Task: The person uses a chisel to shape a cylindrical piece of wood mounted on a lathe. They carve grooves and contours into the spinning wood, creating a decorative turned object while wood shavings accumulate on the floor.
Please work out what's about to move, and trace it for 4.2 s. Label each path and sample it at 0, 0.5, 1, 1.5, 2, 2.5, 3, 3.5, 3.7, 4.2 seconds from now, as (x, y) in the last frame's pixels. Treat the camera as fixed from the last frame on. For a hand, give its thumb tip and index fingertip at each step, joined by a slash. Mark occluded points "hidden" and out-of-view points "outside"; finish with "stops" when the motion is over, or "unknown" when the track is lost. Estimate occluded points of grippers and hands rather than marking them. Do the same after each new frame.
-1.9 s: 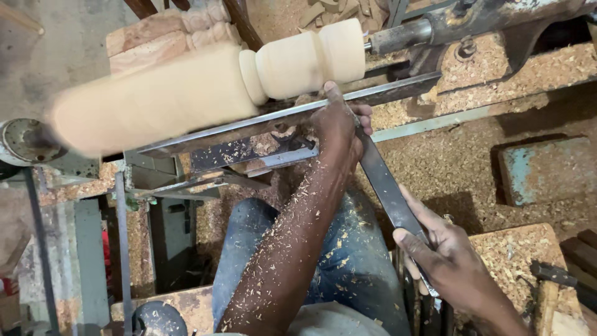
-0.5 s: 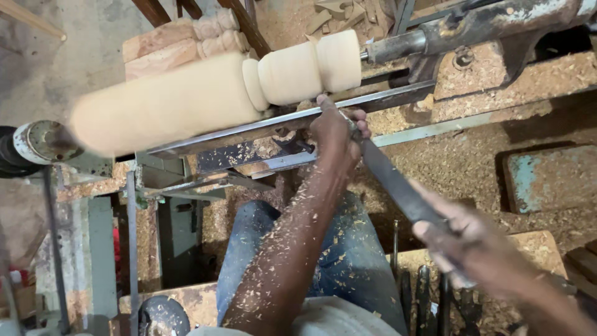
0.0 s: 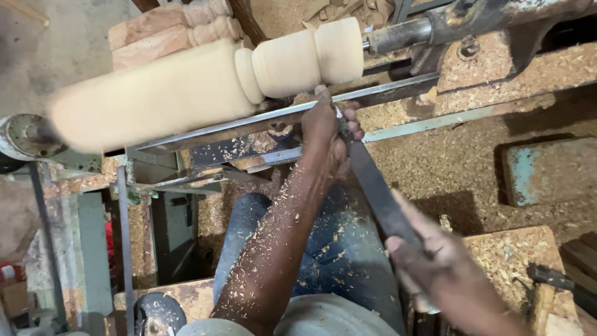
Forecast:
long flat steel chisel: (378, 196) (361, 195) (379, 182) (349, 201) (340, 196) (415, 237) (457, 145) (540, 258) stops
left hand: (318, 89)/(345, 103) (329, 87)/(357, 108) (319, 89)/(352, 102) (326, 86)/(355, 103) (320, 80)/(352, 98) (328, 116)/(347, 127) (302, 246)/(303, 228) (313, 246)/(317, 237) (332, 245)/(332, 245) (304, 241)/(309, 236)
right hand: (391, 246)/(396, 200) (365, 250)/(380, 206) (410, 238)/(414, 193) (361, 241)/(378, 195) (385, 247)/(398, 197) (436, 242)/(433, 201) (399, 159)/(415, 130) (524, 243)/(529, 229) (503, 268)/(506, 257) (491, 234)/(496, 231)

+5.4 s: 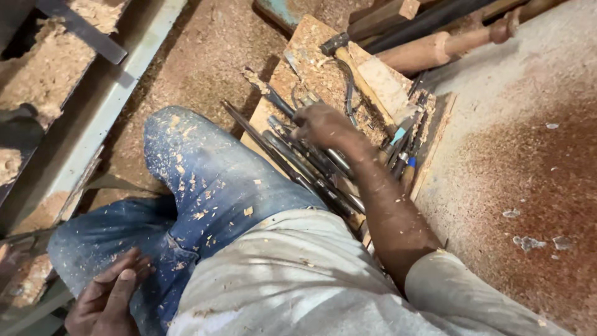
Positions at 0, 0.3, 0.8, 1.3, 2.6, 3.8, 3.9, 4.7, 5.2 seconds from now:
long pointed flat steel chisel: hidden (405, 130) (418, 134) (429, 133) (127, 168) (125, 178) (136, 168) (125, 190) (137, 155)
left hand: (124, 273)/(127, 262) (120, 271)/(124, 261) (132, 254)/(135, 241) (124, 248)/(127, 237) outside/(15, 112) outside/(18, 95) outside/(13, 92) outside/(25, 98) outside/(1, 98)
right hand: (293, 136)/(296, 120) (416, 84)/(420, 79) (414, 98)/(424, 103) (465, 91)/(459, 94) (164, 200)/(149, 161) (138, 221)/(125, 174) (141, 201)/(130, 160) (130, 235)/(124, 187) (142, 183)/(131, 145)

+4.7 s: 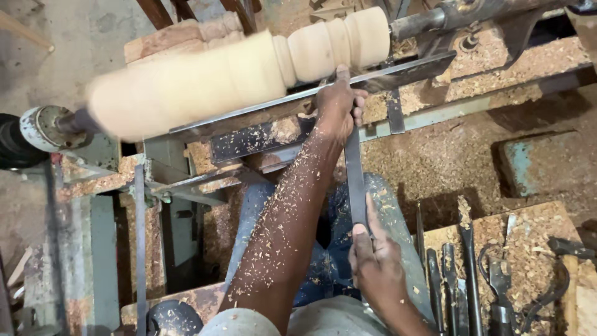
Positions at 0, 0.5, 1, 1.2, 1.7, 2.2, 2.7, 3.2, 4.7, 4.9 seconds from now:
long pointed flat steel chisel: (356, 191) (394, 185) (384, 186) (367, 193) (358, 192) (384, 186) (393, 184) (365, 190) (391, 180) (382, 188)
left hand: (340, 65)/(363, 96) (330, 65)/(358, 89) (330, 69)/(356, 92) (335, 68)/(358, 95) (340, 67)/(358, 94) (335, 66)/(347, 98) (333, 69)/(355, 91) (344, 69)/(359, 91) (337, 62)/(356, 83) (341, 64)/(351, 86)
right hand: (355, 231)/(371, 196) (402, 215)/(404, 180) (392, 224)/(396, 188) (370, 237)/(381, 196) (351, 234)/(368, 197) (383, 223)/(392, 186) (397, 219)/(400, 182) (363, 237)/(376, 192) (393, 221)/(395, 180) (375, 231)/(382, 184)

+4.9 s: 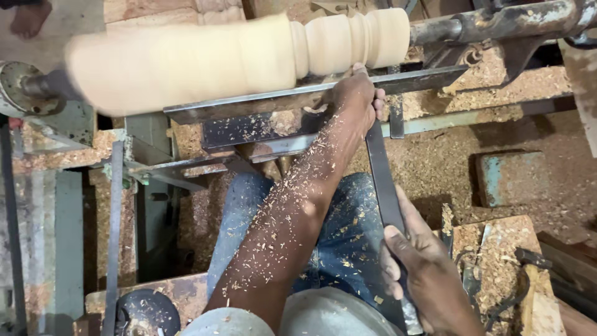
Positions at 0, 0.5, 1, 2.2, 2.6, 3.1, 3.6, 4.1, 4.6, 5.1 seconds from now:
long pointed flat steel chisel: (385, 191) (374, 195) (393, 206) (433, 265) (421, 252) stops
short tapered flat chisel: (484, 243) (484, 243) hidden hidden (476, 224) (496, 238) (353, 158) (343, 133) (342, 134) (338, 136)
left hand: (357, 62)/(362, 86) (353, 69)/(370, 93) (341, 78)/(350, 87) (286, 179)/(291, 183) (306, 180)/(309, 183) (428, 236)/(421, 200) (343, 121)/(347, 129) (308, 79)/(328, 92) (315, 75)/(327, 83) (325, 73)/(341, 93)
right hand: (388, 235)/(393, 188) (376, 235)/(387, 199) (406, 248)/(411, 209) (439, 304)/(439, 317) (475, 224)/(484, 226) (537, 208)/(548, 212) (357, 184)/(369, 146) (348, 150)/(350, 116) (341, 151)/(349, 117) (334, 147)/(350, 112)

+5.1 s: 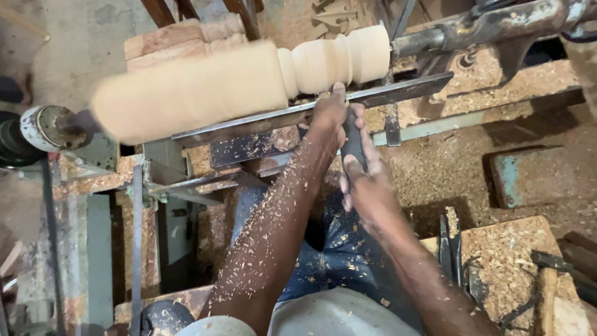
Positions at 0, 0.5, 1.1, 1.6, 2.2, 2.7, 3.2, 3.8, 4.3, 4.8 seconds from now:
short tapered flat chisel: (353, 145) (365, 137) (359, 141) (355, 138) (378, 135) (362, 141) (356, 143) (376, 132) (361, 150) (363, 148)
left hand: (338, 83)/(355, 101) (327, 84)/(355, 99) (337, 81)/(347, 93) (351, 78)/(363, 103) (333, 87)/(354, 98) (348, 87)/(360, 99) (350, 85)/(367, 107) (345, 80)/(359, 90) (337, 92)/(357, 109) (320, 97)/(344, 107)
right hand: (347, 159)/(361, 123) (362, 149)/(360, 119) (353, 151)/(361, 121) (345, 153)/(363, 121) (376, 141)/(370, 114) (355, 153)/(367, 122) (342, 156)/(359, 124) (363, 139)/(366, 107) (357, 163)/(361, 128) (362, 160)/(359, 127)

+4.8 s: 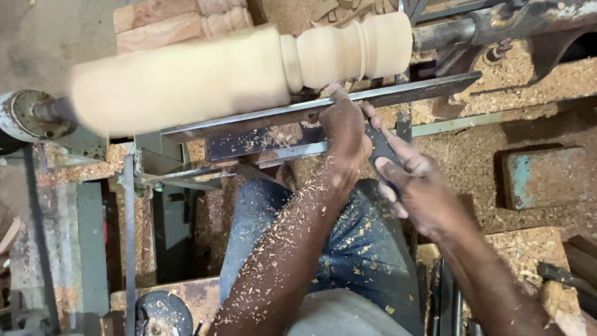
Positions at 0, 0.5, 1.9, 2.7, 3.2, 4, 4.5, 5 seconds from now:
short tapered flat chisel: (379, 147) (367, 149) (380, 144) (387, 140) (382, 145) (424, 177) outside (523, 302)
left hand: (332, 86)/(359, 98) (349, 79)/(367, 95) (347, 78)/(366, 96) (341, 81)/(363, 95) (346, 81)/(371, 101) (400, 114)/(398, 124) unknown
right hand: (379, 165)/(377, 124) (362, 166)/(376, 127) (377, 163)/(382, 121) (389, 159)/(384, 120) (382, 166)/(384, 123) (433, 203)/(425, 204) outside (519, 320)/(520, 332)

